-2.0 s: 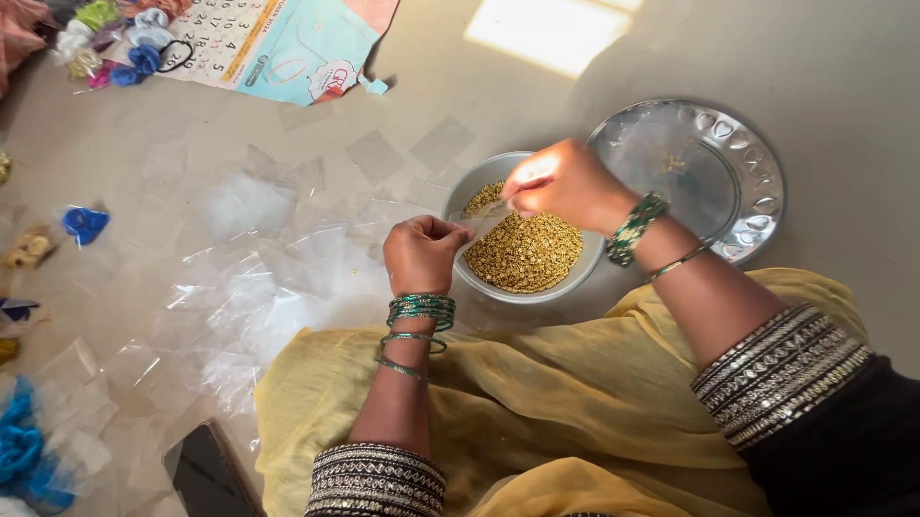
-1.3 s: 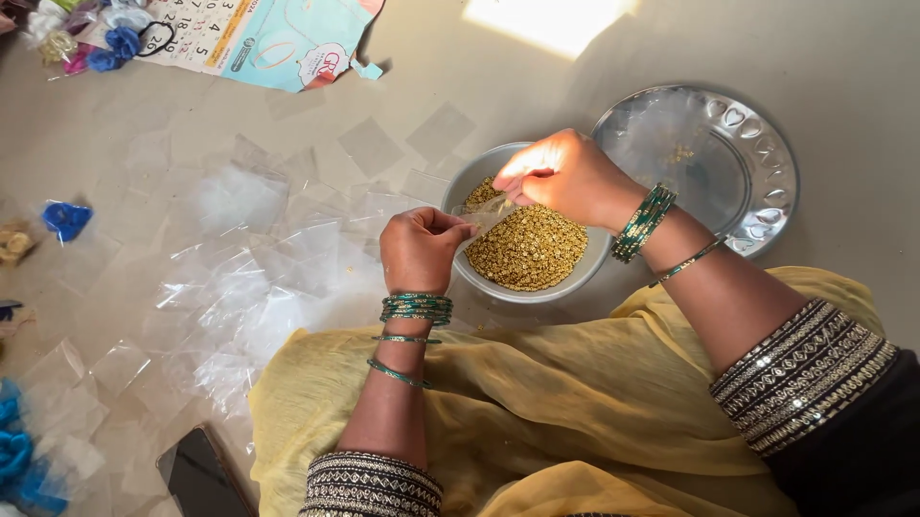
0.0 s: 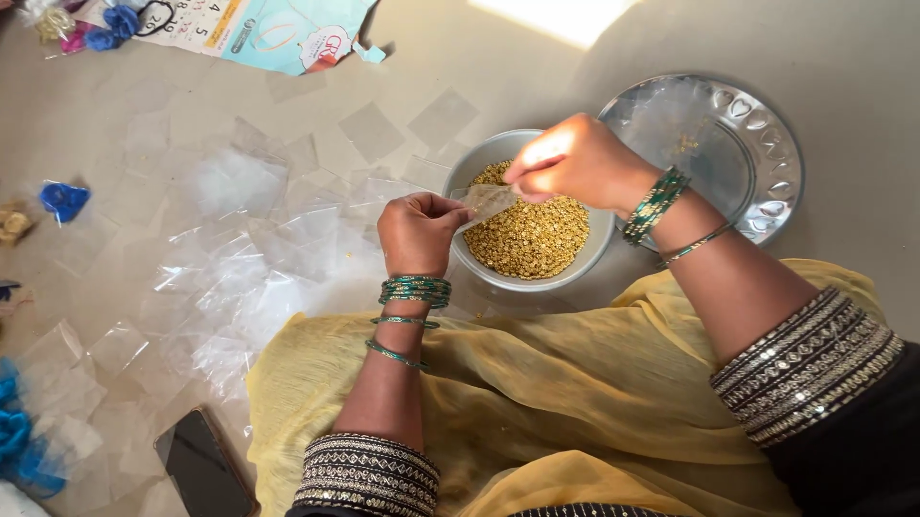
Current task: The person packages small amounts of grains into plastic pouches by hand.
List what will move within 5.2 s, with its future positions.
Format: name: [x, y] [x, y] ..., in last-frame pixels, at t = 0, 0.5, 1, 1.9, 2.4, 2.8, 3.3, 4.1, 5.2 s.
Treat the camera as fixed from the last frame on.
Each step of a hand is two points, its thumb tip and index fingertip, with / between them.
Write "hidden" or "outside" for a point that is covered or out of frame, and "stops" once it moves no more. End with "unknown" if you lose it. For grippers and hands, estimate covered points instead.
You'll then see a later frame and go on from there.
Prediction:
small clear plastic pouch: [487, 203] [485, 205] [494, 195] [653, 200] [646, 199] [636, 198] [636, 198] hidden hidden
small clear plastic pouch: hidden hidden hidden hidden hidden hidden [397, 184] [490, 139] [499, 180]
small clear plastic pouch: hidden hidden hidden hidden hidden hidden hidden [492, 205] [517, 249]
left hand: [467, 210]/[459, 211] [471, 211]/[461, 211] [462, 204]/[462, 200] [427, 179]/[424, 172] [333, 149]/[334, 141] [330, 152]/[330, 145] [340, 152]/[339, 145] [405, 211]/[413, 200] [460, 179]/[466, 208]
right hand: [527, 185]/[514, 185] [516, 183]/[498, 182] [539, 198]/[530, 177] [678, 168]/[677, 169] [574, 120]/[565, 109] [395, 258]/[399, 217] [406, 228]/[406, 220] [521, 153]/[497, 150] [508, 172]/[493, 196]

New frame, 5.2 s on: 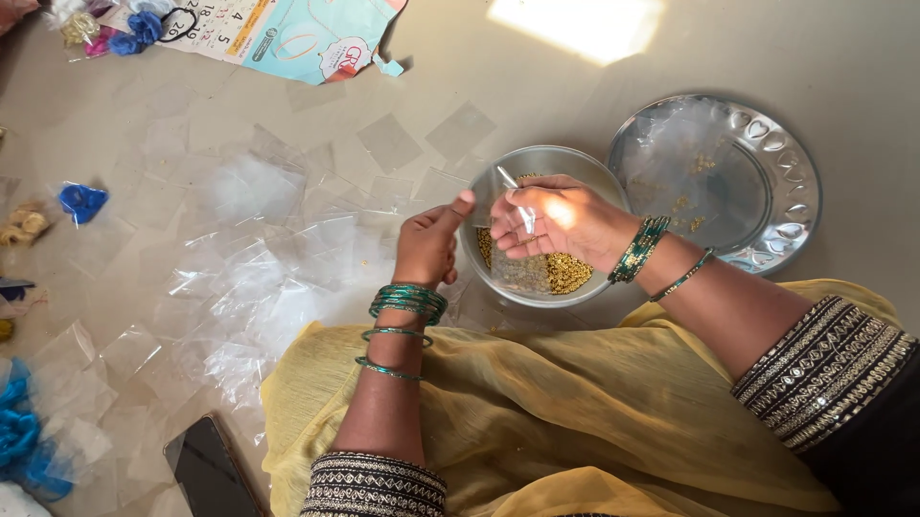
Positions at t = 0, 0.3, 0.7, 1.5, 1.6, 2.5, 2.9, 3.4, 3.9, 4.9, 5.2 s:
small clear plastic pouch: [505, 198] [510, 205] [488, 214] [499, 214] [499, 214] [498, 214] [501, 210] [489, 209] [501, 203] stops
left hand: [467, 195]/[472, 224] [480, 200]/[482, 214] [478, 216]/[471, 214] [477, 219]/[470, 217] [477, 220]/[470, 218] [482, 223]/[481, 220] [482, 217]/[476, 224] [480, 215]/[481, 220] [479, 214]/[488, 216] [480, 222]/[475, 215] [481, 224]/[478, 217]
right hand: [514, 190]/[499, 213] [513, 200]/[503, 226] [500, 218]/[492, 208] [557, 207]/[548, 198] [555, 193]/[546, 187] [546, 182]/[534, 172] [563, 173]/[550, 171] [558, 177]/[546, 178] [536, 189]/[531, 201] [531, 185]/[514, 184] [537, 182]/[521, 175]

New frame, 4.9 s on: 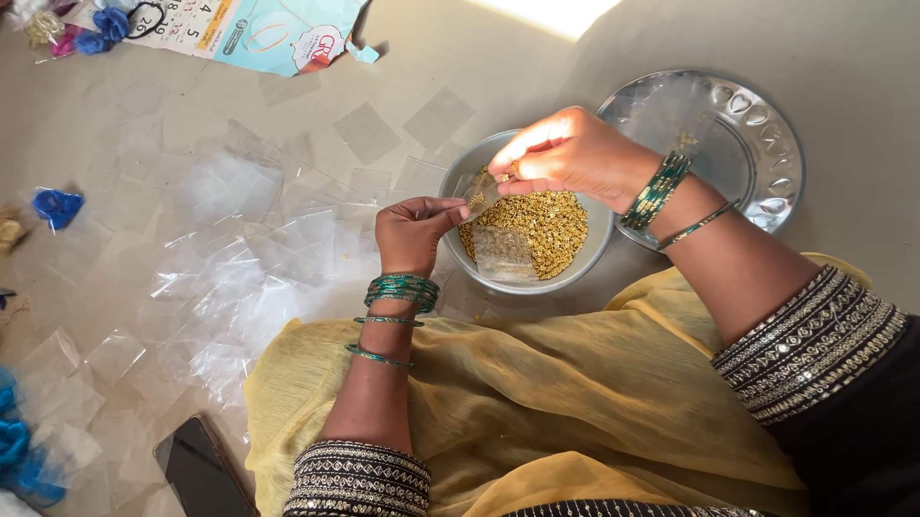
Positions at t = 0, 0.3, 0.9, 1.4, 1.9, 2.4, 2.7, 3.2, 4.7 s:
small clear plastic pouch: [482, 194] [485, 191] [632, 163] [653, 186] hidden hidden hidden hidden hidden
small clear plastic pouch: hidden hidden hidden [447, 231] [459, 240] [466, 235] [466, 231] [476, 190] [481, 199]
left hand: [464, 210]/[459, 203] [465, 211]/[462, 204] [450, 204]/[457, 203] [430, 200]/[456, 194] [440, 206]/[450, 194] [455, 216]/[443, 186] [460, 212]/[444, 183] [487, 212]/[481, 200] [473, 204]/[476, 199]
right hand: [513, 169]/[496, 169] [518, 166]/[502, 160] [642, 139]/[633, 141] [668, 146]/[667, 143] [480, 278]/[489, 254] [519, 214]/[520, 205] [525, 179]/[521, 186] [507, 196]/[499, 196] [548, 125]/[531, 126]

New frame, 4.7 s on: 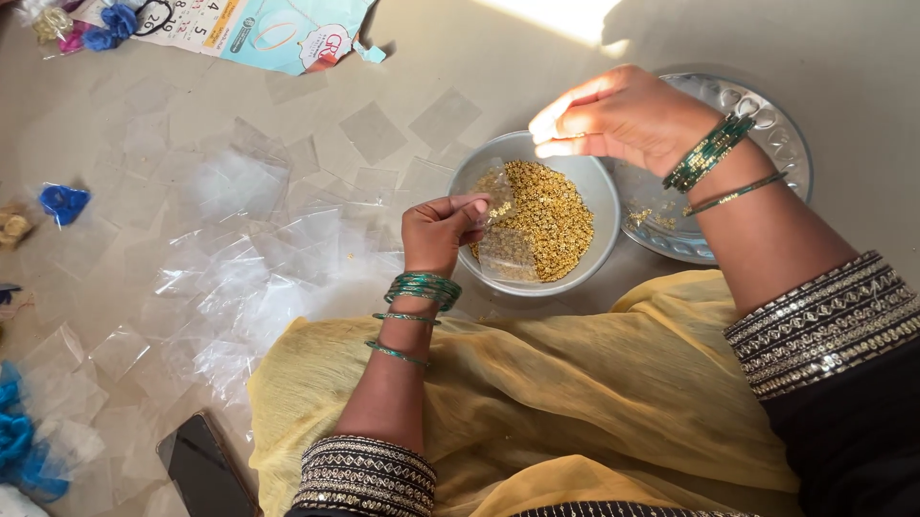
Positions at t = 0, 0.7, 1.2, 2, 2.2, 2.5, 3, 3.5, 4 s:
left hand: [481, 201]/[484, 197] [486, 212]/[479, 211] [493, 215]/[486, 213] [498, 219]/[494, 216] [496, 212]/[496, 209] [489, 205]/[496, 201] [479, 199]/[490, 196] stops
right hand: [558, 124]/[540, 124] [536, 166]/[508, 167] [536, 168]/[509, 172] [526, 171]/[498, 177] [536, 154]/[513, 150] [550, 118]/[536, 118] [518, 202]/[521, 213] [510, 204]/[510, 210] [512, 195]/[506, 206]

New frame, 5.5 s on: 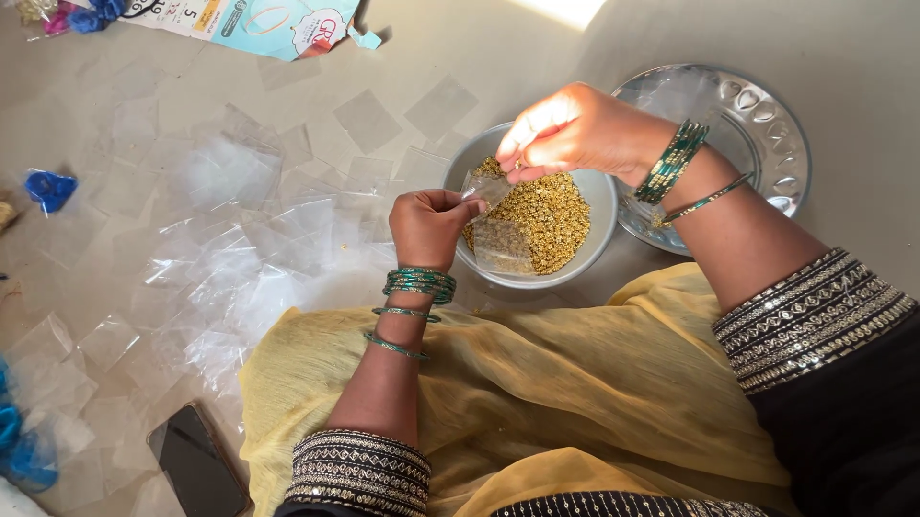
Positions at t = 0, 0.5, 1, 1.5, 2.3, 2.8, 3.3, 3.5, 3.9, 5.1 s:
small clear plastic pouch: [486, 190] [492, 194] [494, 195] [489, 187] [666, 168] hidden hidden hidden hidden hidden
small clear plastic pouch: [502, 246] [502, 246] [502, 246] [502, 246] [502, 246] [493, 252] [512, 222] [503, 215] [490, 202] [499, 184]
left hand: [481, 201]/[468, 205] [487, 204]/[481, 203] [489, 203]/[485, 203] [481, 197]/[486, 195] [470, 203]/[474, 199] [447, 192]/[450, 189] [490, 235]/[498, 228] [491, 218]/[491, 212] [488, 207]/[479, 210] [482, 203]/[478, 202]
right hand: [529, 156]/[506, 157] [527, 162]/[505, 162] [522, 173]/[509, 166] [517, 184]/[503, 172] [669, 156]/[665, 152] [500, 298]/[501, 272] [519, 199]/[506, 200] [515, 178]/[501, 180] [533, 236]/[538, 206] [534, 165]/[530, 165]

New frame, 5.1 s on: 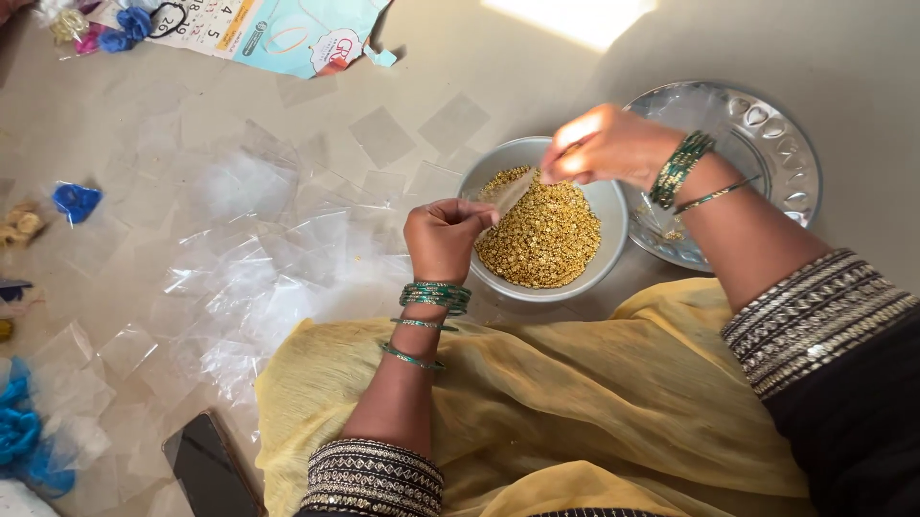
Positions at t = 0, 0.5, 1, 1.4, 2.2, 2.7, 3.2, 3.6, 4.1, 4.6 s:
left hand: [494, 212]/[490, 211] [495, 218]/[487, 216] [492, 210]/[489, 205] [481, 202]/[481, 199] [490, 211]/[482, 208] [490, 213]/[483, 208] [478, 199]/[478, 197] stops
right hand: [547, 175]/[542, 175] [533, 183]/[524, 187] [549, 160]/[527, 160] [576, 122]/[561, 124] [541, 164]/[521, 163] [540, 167]/[517, 167] [567, 134]/[557, 138] [547, 221]/[525, 197] [547, 222]/[515, 206] [529, 190]/[521, 200]

